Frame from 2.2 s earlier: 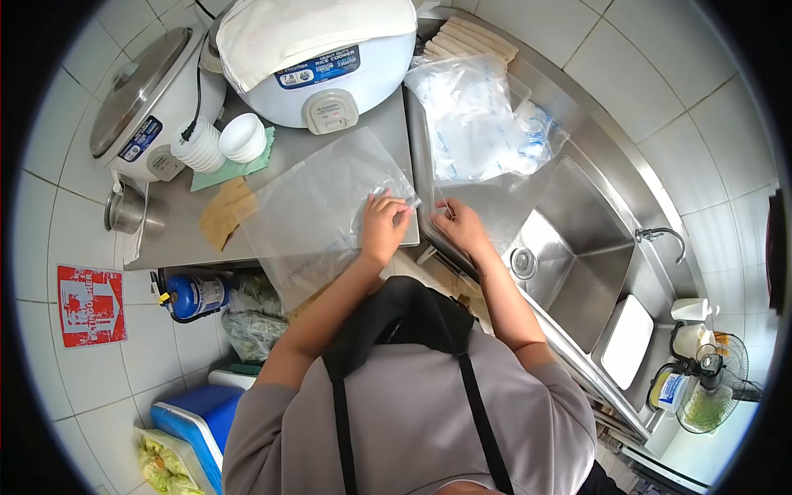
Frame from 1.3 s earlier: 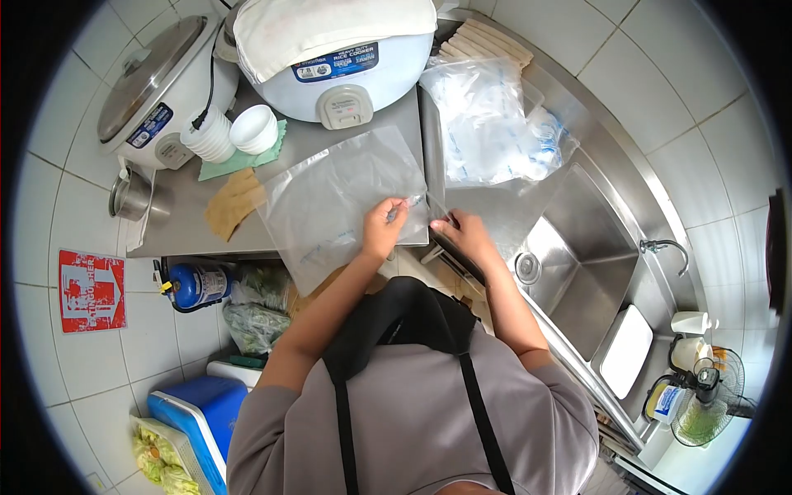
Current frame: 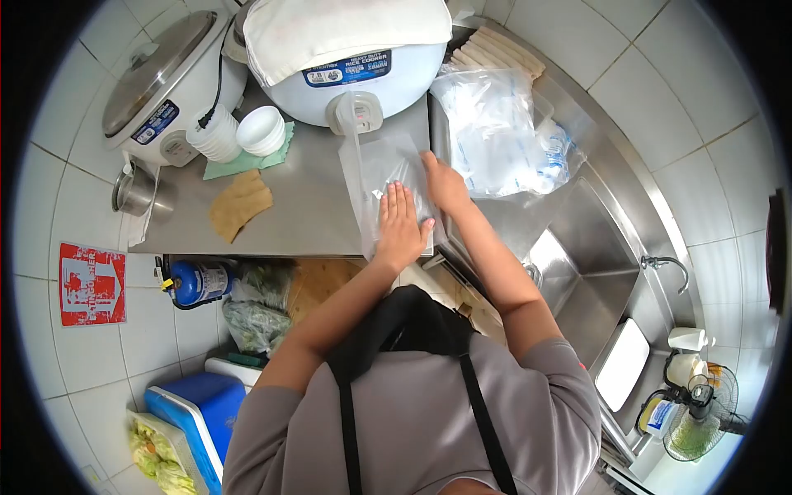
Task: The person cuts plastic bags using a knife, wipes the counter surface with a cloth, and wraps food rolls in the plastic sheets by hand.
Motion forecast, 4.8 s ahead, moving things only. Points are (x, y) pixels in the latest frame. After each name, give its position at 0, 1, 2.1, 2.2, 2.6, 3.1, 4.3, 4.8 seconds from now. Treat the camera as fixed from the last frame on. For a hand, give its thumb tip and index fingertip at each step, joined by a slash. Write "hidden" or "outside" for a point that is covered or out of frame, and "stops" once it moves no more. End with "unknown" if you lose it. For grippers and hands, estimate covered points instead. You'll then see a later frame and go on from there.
clear plastic bag cut into a sheet: (387, 186) (344, 189) (345, 204) (350, 203) (338, 212) (338, 210) (343, 214) (340, 217)
small knife with brown handle: (439, 218) (424, 210) (416, 220) (423, 222) (434, 245) (444, 258) hidden hidden
left hand: (429, 220)/(404, 189) (314, 198)/(282, 175) (412, 210)/(394, 180) (407, 208)/(391, 178) (408, 204)/(380, 179) (425, 230)/(399, 201) (429, 241)/(400, 204) (427, 240)/(395, 202)
right hand: (428, 178)/(426, 155) (435, 243)/(423, 216) (438, 249)/(417, 217) (446, 252)/(426, 220) (445, 273)/(442, 243) (451, 265)/(454, 242) (448, 262)/(442, 233) (439, 246)/(434, 218)

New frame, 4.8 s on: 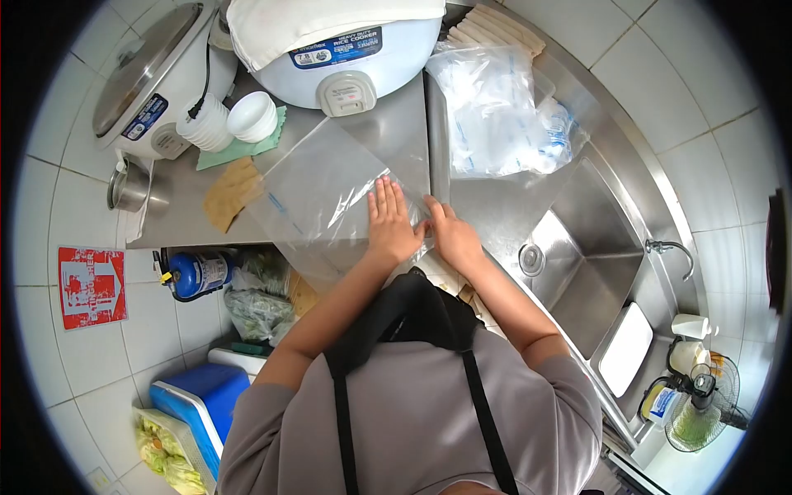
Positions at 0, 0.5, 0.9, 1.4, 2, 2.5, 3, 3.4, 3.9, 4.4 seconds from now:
clear plastic bag cut into a sheet: (334, 200) (339, 198) (354, 205) (362, 190) (481, 112) (473, 107) (478, 107) (478, 107) (478, 107) (483, 96)
tan wiping cloth: (231, 193) (231, 193) (231, 193) (231, 193) (231, 193) (231, 193) (231, 193) (203, 186) (270, 164) (297, 142)
left hand: (425, 222)/(391, 183) (433, 238)/(409, 196) (418, 200)/(398, 169) (408, 187)/(394, 158) (404, 219)/(397, 190) (309, 256)/(289, 241) (213, 249)/(196, 240) (189, 234)/(178, 221) (213, 190)/(210, 175) (315, 170)/(301, 150)
right hand: (438, 228)/(432, 199) (401, 158)/(394, 140) (425, 172)/(420, 154) (410, 171)/(423, 158) (518, 68)/(518, 67) (483, 85)/(494, 76) (310, 167)/(300, 156) (204, 196)/(203, 193) (282, 153)/(275, 145) (488, 131)/(492, 123)

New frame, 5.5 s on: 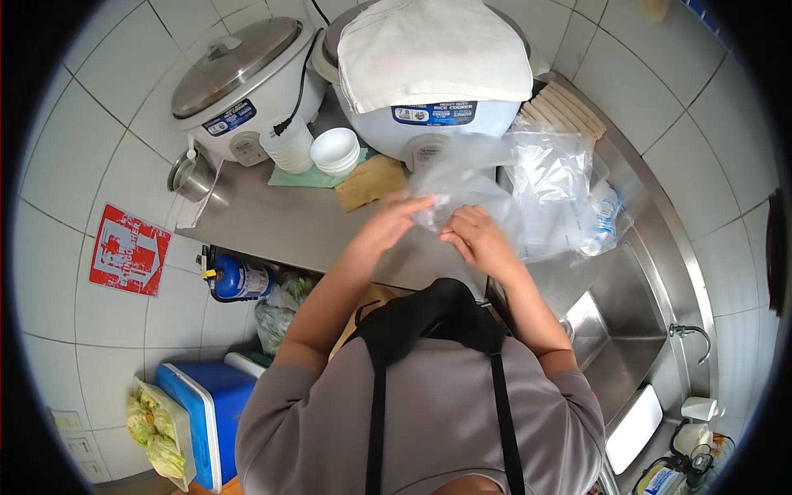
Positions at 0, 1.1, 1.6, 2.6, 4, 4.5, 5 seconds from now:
clear plastic bag cut into a sheet: (468, 192) (361, 204) (447, 222) (437, 229) (432, 226) stops
clear plastic sheet: hidden hidden (353, 209) (333, 153) stops
left hand: (429, 195)/(436, 195) (299, 204)/(305, 200) (316, 182)/(313, 185) (419, 240)/(418, 215) (407, 237)/(399, 212) (431, 237)/(437, 221) (422, 226)/(425, 214)
right hand: (446, 235)/(449, 227) (400, 200)/(402, 205) (537, 208)/(537, 192) (483, 201)/(490, 188) (430, 226)/(424, 217) (584, 111)/(586, 106) (574, 102)/(575, 101)

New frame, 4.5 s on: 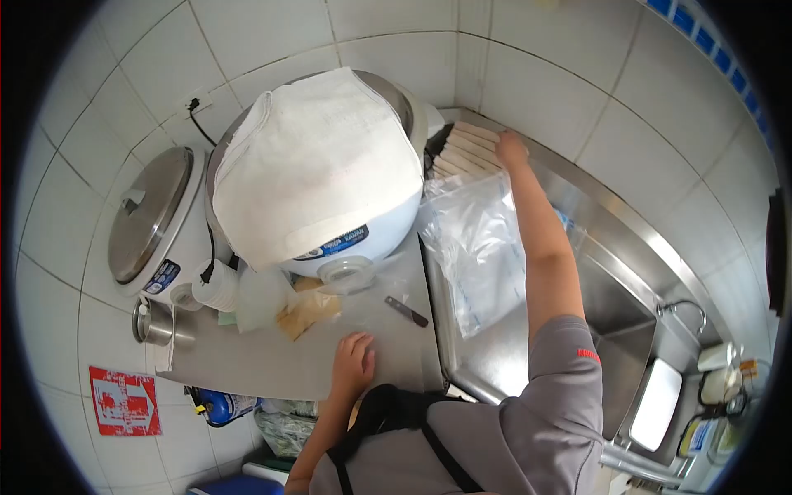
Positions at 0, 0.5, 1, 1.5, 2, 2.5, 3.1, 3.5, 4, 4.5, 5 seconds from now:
clear plastic bag cut into a sheet: (377, 316) (377, 316) (377, 316) (377, 316) (377, 316) (372, 324) (366, 327) (366, 322) (368, 322) (374, 321) (380, 321)
pale spring roll: hidden hidden (502, 138) (465, 230) (331, 380) (338, 383) (355, 383) (347, 378) (354, 381) (361, 377) (354, 379)
left hand: (371, 353)/(372, 338) (360, 344)/(359, 332) (356, 347)/(355, 333) (344, 376)/(336, 355) (342, 404)/(337, 397) (338, 400)/(336, 398) (330, 382)/(329, 381) (338, 393)/(339, 383) (325, 388)/(323, 377) (359, 385)/(359, 372) (355, 347)/(358, 334)
right hand: (497, 145)/(499, 137) (486, 136)/(487, 133) (485, 132)/(485, 122) (477, 256)/(473, 243) (347, 387)/(344, 376) (366, 389)/(357, 375) (366, 406)/(369, 400) (373, 386)/(360, 372) (383, 382)/(382, 372) (374, 384)/(369, 369) (372, 384)/(368, 375)

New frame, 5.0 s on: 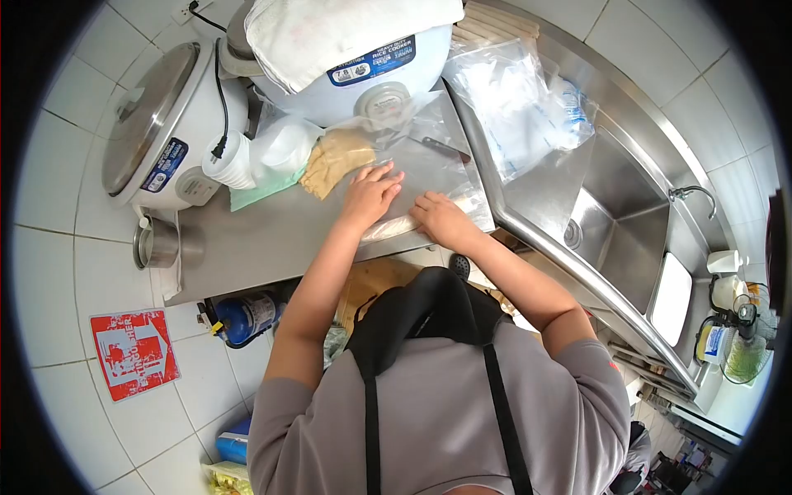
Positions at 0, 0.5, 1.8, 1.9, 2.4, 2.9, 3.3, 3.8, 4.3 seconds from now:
clear plastic bag cut into a sheet: (415, 171) (410, 171) (415, 169) (416, 167) (419, 174) (412, 171) (405, 173) stops
pale spring roll: (398, 226) (409, 227) (409, 226) (404, 227) (397, 223) (401, 218) (404, 221) (416, 226) (416, 226)
left hand: (398, 187)/(398, 176) (400, 242)/(401, 222) (404, 226)/(405, 212) (388, 220)/(387, 208) (395, 239)/(392, 220) (390, 241)/(385, 222) (397, 238)/(379, 212) (421, 225)/(414, 204) (422, 224)/(413, 199)
right hand: (420, 228)/(416, 217) (428, 231)/(422, 213) (428, 228)/(423, 214) (428, 226)/(423, 213) (425, 226)/(425, 216) (452, 213)/(448, 197) (491, 122)/(493, 98) (510, 20)/(510, 19) (494, 23)/(499, 14)

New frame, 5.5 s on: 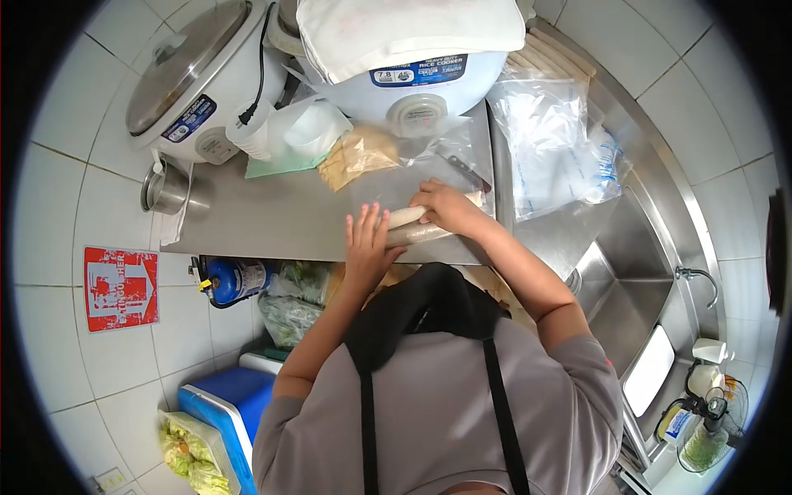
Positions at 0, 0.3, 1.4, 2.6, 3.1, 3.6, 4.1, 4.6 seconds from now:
clear plastic bag cut into a sheet: (415, 186) (417, 184) (435, 187) (447, 201) (448, 187) stops
pale spring roll: (411, 234) (413, 233) (409, 230) (467, 241) (471, 227) stops
pale spring roll: (403, 217) (410, 220) (409, 221) (470, 228) (469, 214) stops
left hand: (406, 249)/(384, 211) (406, 249)/(398, 214) (421, 190)/(429, 167) (452, 233)/(441, 196) (423, 246)/(429, 219) (423, 244)/(426, 212) (412, 236)/(398, 204) (398, 230)/(390, 202)
right hand: (423, 221)/(413, 207) (426, 237)/(413, 211) (417, 222)/(418, 215) (513, 168)/(514, 166) (599, 78)/(598, 81) (570, 55)/(569, 48) (564, 50)/(566, 48) (574, 48)/(574, 44)

